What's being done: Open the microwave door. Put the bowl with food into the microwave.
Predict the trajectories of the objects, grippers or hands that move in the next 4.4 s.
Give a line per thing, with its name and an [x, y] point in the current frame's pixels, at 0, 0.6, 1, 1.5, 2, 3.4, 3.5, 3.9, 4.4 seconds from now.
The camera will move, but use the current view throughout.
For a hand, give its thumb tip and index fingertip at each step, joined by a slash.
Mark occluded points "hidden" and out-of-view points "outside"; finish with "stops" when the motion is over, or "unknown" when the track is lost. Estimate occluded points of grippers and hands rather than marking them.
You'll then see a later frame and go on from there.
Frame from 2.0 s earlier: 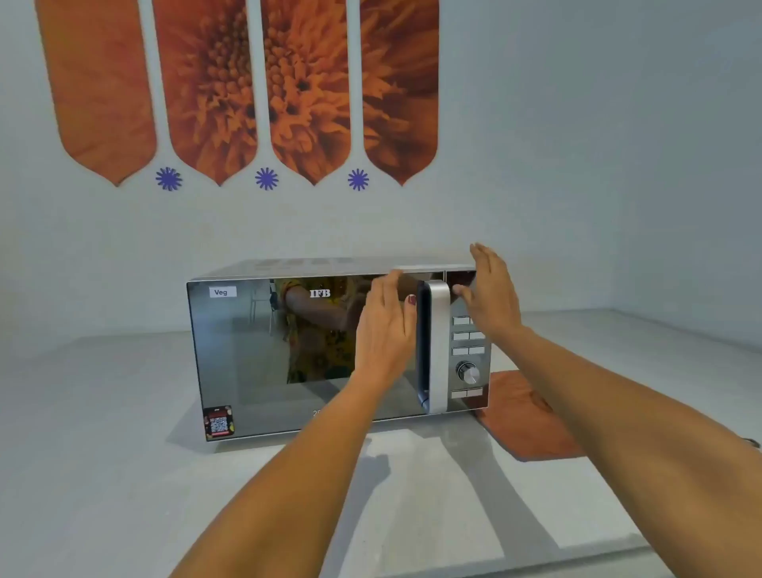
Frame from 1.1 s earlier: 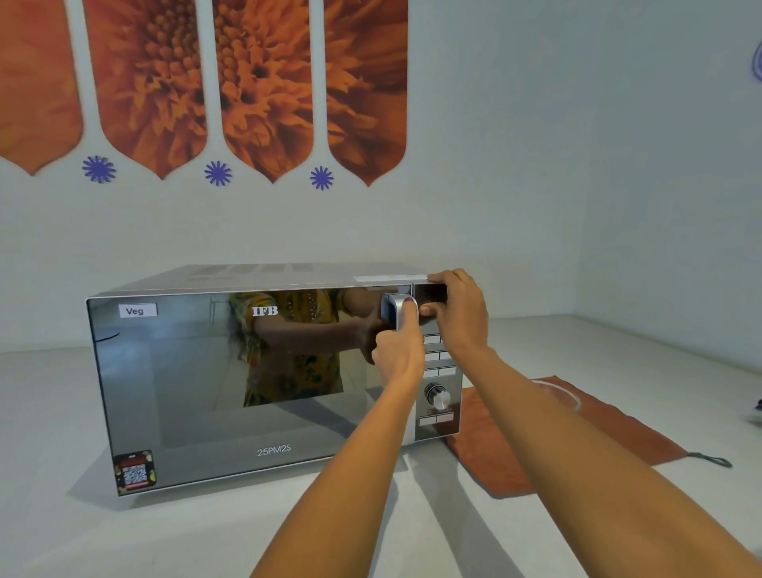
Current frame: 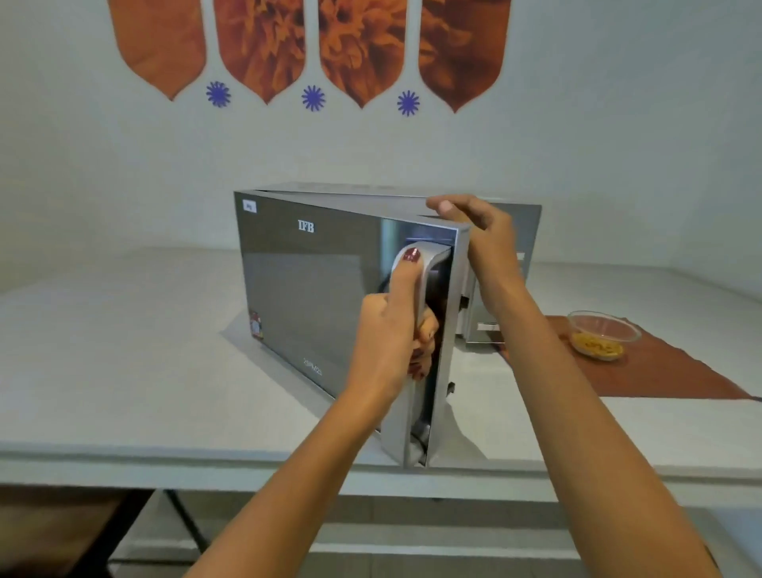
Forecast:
mirrored microwave door with silver handle: [327, 304] [242, 355] [204, 345] [196, 334] [163, 326] stops
left hand: [421, 257]/[426, 340] [30, 288]/[115, 397] outside outside [143, 326]/[178, 299] [589, 328]/[564, 306] [590, 332]/[564, 312] [593, 340]/[576, 318] [592, 344]/[575, 317]
right hand: [442, 205]/[433, 201] [213, 223]/[159, 223] [94, 264]/[67, 198] [57, 279]/[50, 199] [237, 277]/[215, 254] [592, 352]/[631, 326] [590, 350]/[633, 327] [593, 353]/[636, 330] [595, 358]/[651, 331]

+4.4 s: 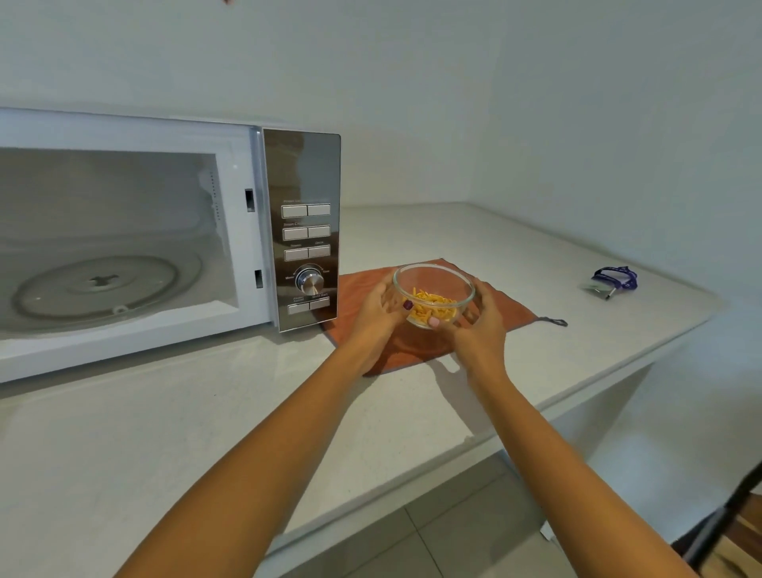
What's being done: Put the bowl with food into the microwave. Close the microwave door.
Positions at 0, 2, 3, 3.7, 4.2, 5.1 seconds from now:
glass bowl with yellow food: [433, 297] [84, 253] [83, 257] [89, 258] [66, 266] [66, 266]
left hand: [418, 305]/[399, 275] [58, 267]/[54, 239] outside/[33, 238] outside/[33, 243] outside/[5, 232] outside
right hand: [423, 322]/[468, 279] [99, 267]/[134, 227] [144, 213]/[141, 232] [144, 215]/[147, 234] [152, 206]/[145, 212] outside

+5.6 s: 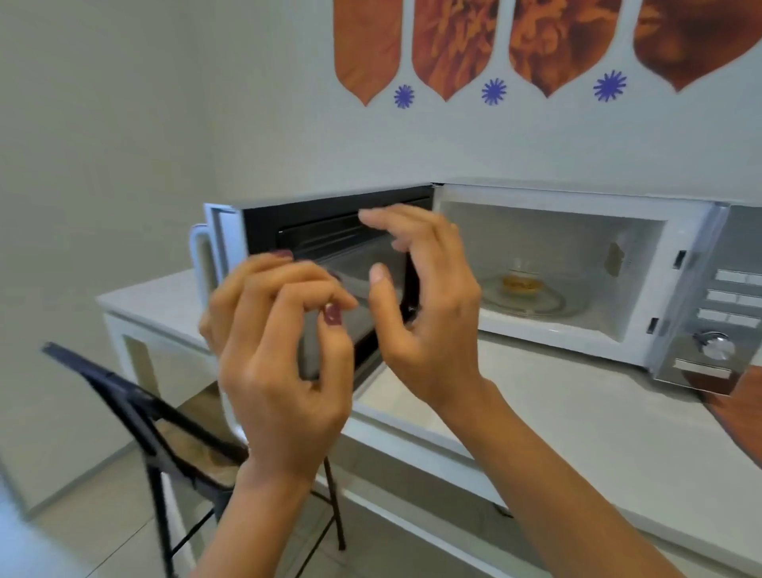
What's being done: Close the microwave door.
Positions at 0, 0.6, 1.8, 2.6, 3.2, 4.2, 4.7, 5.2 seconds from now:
mirrored microwave door with silver handle: [327, 304] [360, 321] [501, 298] [503, 295] [497, 295] [490, 292] stops
left hand: [317, 297]/[338, 296] [232, 239]/[240, 209] [716, 284]/[758, 255] [671, 224]/[700, 179] [678, 208]/[686, 189] [682, 198]/[687, 182] [679, 196]/[683, 186] [676, 192]/[683, 185]
right hand: [378, 264]/[374, 219] [313, 230]/[304, 203] [641, 336]/[635, 322] [696, 289]/[656, 319] [697, 286]/[657, 315] stops

